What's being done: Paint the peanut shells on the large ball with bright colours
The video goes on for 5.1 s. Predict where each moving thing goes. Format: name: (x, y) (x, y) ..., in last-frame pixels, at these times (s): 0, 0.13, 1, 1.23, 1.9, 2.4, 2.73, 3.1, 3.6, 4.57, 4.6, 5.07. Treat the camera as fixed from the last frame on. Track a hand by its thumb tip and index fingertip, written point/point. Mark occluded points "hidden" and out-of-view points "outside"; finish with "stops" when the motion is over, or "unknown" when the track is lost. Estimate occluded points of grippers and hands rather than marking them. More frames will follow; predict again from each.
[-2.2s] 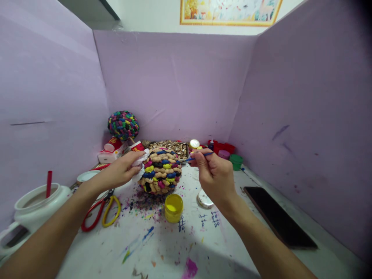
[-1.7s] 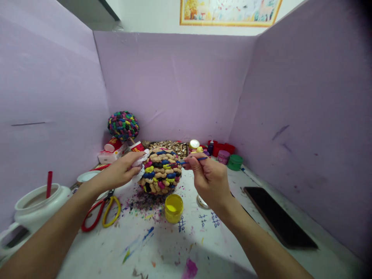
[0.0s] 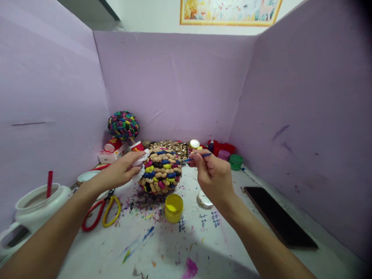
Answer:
blue paintbrush: (194, 158) (193, 159) (192, 159) (192, 160) (191, 160) (193, 159) (191, 161) (196, 158) (208, 151) (190, 161) (189, 162) (202, 151)
right hand: (195, 155)/(190, 160) (194, 156)/(189, 160) (193, 155)/(188, 161) (194, 156)/(189, 160) (193, 158)/(186, 162) (193, 157)/(188, 161) (192, 158)/(186, 162) (197, 154)/(191, 159) (207, 147)/(200, 153) (190, 160)/(184, 163) (189, 160)/(183, 164) (199, 151)/(192, 147)

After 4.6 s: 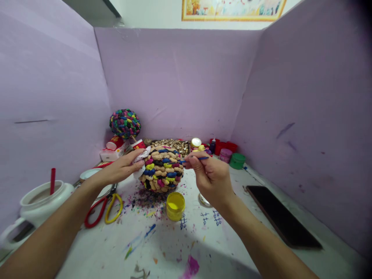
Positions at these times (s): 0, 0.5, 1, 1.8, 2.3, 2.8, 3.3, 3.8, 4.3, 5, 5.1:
blue paintbrush: (191, 160) (205, 149) (190, 161) (187, 163) (188, 164) (213, 148) (178, 192) (177, 192) (192, 171) (198, 157) (197, 157)
left hand: (145, 161)/(147, 150) (143, 159)/(144, 149) (142, 162)/(143, 148) (139, 163)/(141, 150) (140, 171)/(141, 154) (141, 178)/(143, 156) stops
right hand: (191, 159)/(185, 162) (202, 149)/(194, 145) (178, 179)/(182, 162) (181, 178)/(184, 167) (187, 176)/(185, 168) (211, 142)/(205, 148) (176, 188)/(190, 198) (175, 190)/(184, 202) (190, 164)/(194, 179) (197, 154)/(191, 161) (197, 154)/(190, 161)

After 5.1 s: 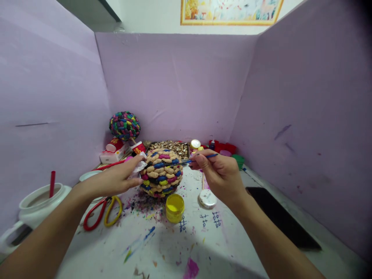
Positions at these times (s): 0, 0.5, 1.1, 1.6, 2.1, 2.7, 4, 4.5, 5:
right hand: (195, 156)/(189, 163) (194, 157)/(190, 166) (194, 157)/(191, 165) (192, 158)/(188, 166) (194, 157)/(190, 164) (189, 162)/(184, 167) (189, 162)/(184, 168) (191, 160)/(187, 166) (192, 161)/(187, 167)

